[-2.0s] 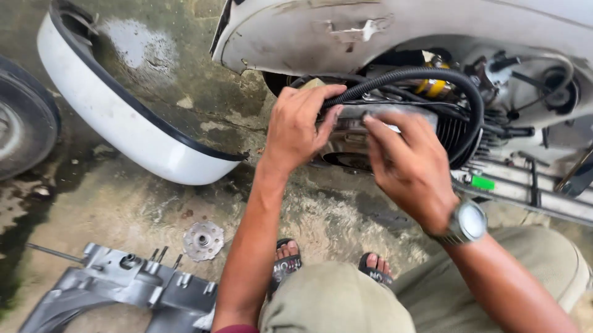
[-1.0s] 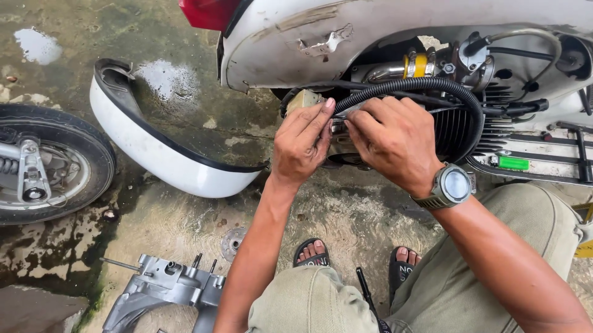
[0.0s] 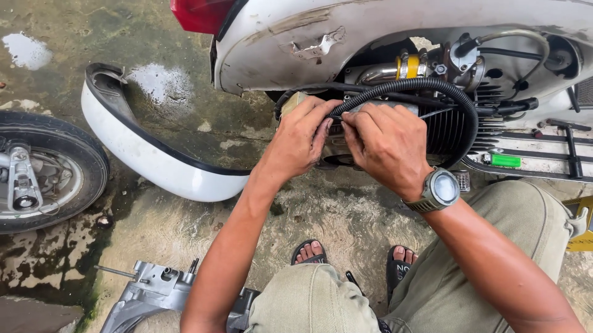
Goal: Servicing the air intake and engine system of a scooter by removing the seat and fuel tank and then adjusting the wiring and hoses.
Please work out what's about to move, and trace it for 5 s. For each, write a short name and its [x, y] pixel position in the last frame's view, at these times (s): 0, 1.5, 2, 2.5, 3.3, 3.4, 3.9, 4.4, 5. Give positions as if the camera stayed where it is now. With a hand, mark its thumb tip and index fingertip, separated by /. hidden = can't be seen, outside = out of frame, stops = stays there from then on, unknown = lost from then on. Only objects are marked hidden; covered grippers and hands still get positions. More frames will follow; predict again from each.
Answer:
black corrugated hose: [434, 84] [439, 69] [446, 74] [446, 79] [379, 103] [370, 105] [352, 111] [434, 76] [440, 68]
thin black wire: [435, 112] [435, 109] [442, 110] [435, 110] hidden hidden hidden hidden [348, 116]
right hand: [343, 122]/[351, 124] [351, 117]/[357, 116] [356, 117]/[360, 122] [355, 116]/[358, 122] [389, 109]/[383, 83] [379, 111]/[372, 84] [365, 114]/[364, 104] [356, 123]/[354, 113] [353, 118]/[364, 126]

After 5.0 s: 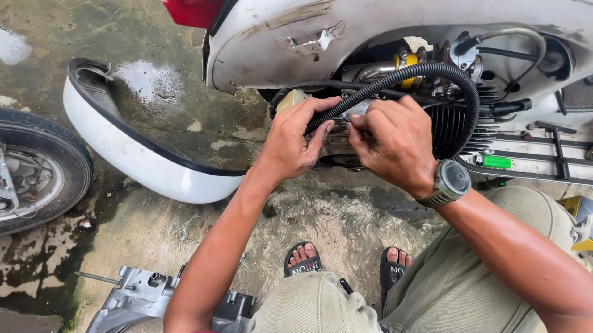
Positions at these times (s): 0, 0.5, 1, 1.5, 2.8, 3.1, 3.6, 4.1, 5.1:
black corrugated hose: [437, 69] [431, 73] [432, 74] [435, 72] [436, 69] [437, 72] [438, 70] [446, 73] [456, 77]
thin black wire: [345, 117] [421, 104] [422, 99] hidden hidden hidden hidden hidden [417, 114]
left hand: [334, 118]/[340, 101] [332, 118]/[336, 109] [328, 117]/[332, 108] [336, 116]/[337, 113] [323, 108]/[338, 90] [336, 109]/[344, 93] [338, 116]/[339, 106] [339, 108]/[342, 104] [346, 119]/[352, 106]
right hand: [350, 119]/[361, 128] [349, 122]/[361, 139] [343, 116]/[355, 130] [348, 119]/[356, 119] [357, 107]/[360, 108] [351, 109]/[355, 107] [351, 110]/[355, 112] [366, 100]/[362, 93] [359, 116]/[363, 96]

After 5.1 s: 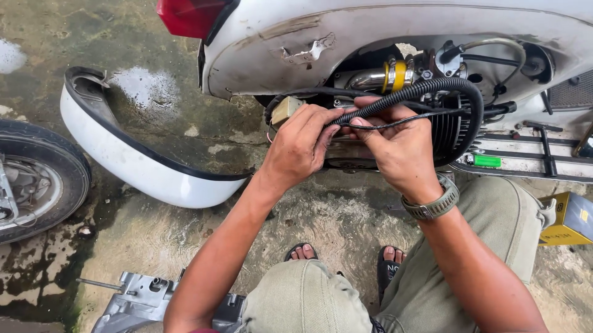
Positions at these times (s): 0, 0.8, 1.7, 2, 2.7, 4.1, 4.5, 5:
black corrugated hose: [443, 84] [458, 76] [454, 54] [452, 53] [432, 47] [457, 64] [467, 63] [482, 62]
thin black wire: [408, 119] [421, 105] [402, 111] [405, 114] [412, 123] [403, 113] [404, 108] [418, 116]
left hand: [339, 125]/[344, 113] [341, 130]/[342, 121] [338, 115]/[352, 93] [352, 104]/[352, 93] [339, 105]/[336, 105] [341, 131]/[346, 115] [350, 124]/[351, 112] [350, 127]/[350, 117]
right hand: [352, 122]/[355, 103] [351, 128]/[354, 96] [355, 123]/[363, 116] [353, 129]/[357, 121] [351, 124]/[358, 125] [358, 126]/[362, 119] [362, 123]/[365, 116] [366, 123]/[372, 124]

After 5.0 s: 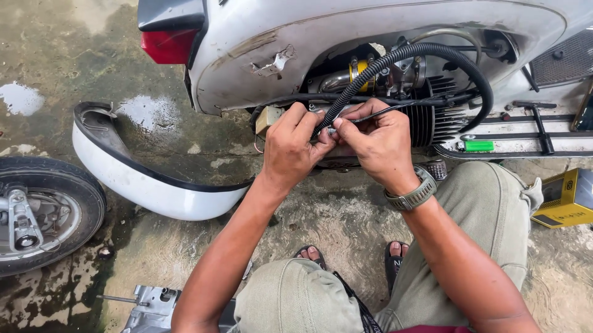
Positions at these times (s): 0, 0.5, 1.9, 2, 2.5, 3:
black corrugated hose: [437, 50] [440, 50] [446, 54] [449, 54] [454, 60] [460, 59]
thin black wire: [387, 109] [387, 108] [398, 103] [399, 104] [403, 104] [413, 100]
left hand: [325, 127]/[323, 117] [326, 121]/[331, 104] [334, 118]/[340, 104] [336, 119]/[344, 102] [342, 118]/[352, 102] [344, 117]/[356, 98]
right hand: [339, 121]/[345, 122] [339, 120]/[341, 117] [356, 114]/[358, 110] [358, 115]/[360, 111] [359, 117]/[362, 111] [374, 106]/[373, 105]

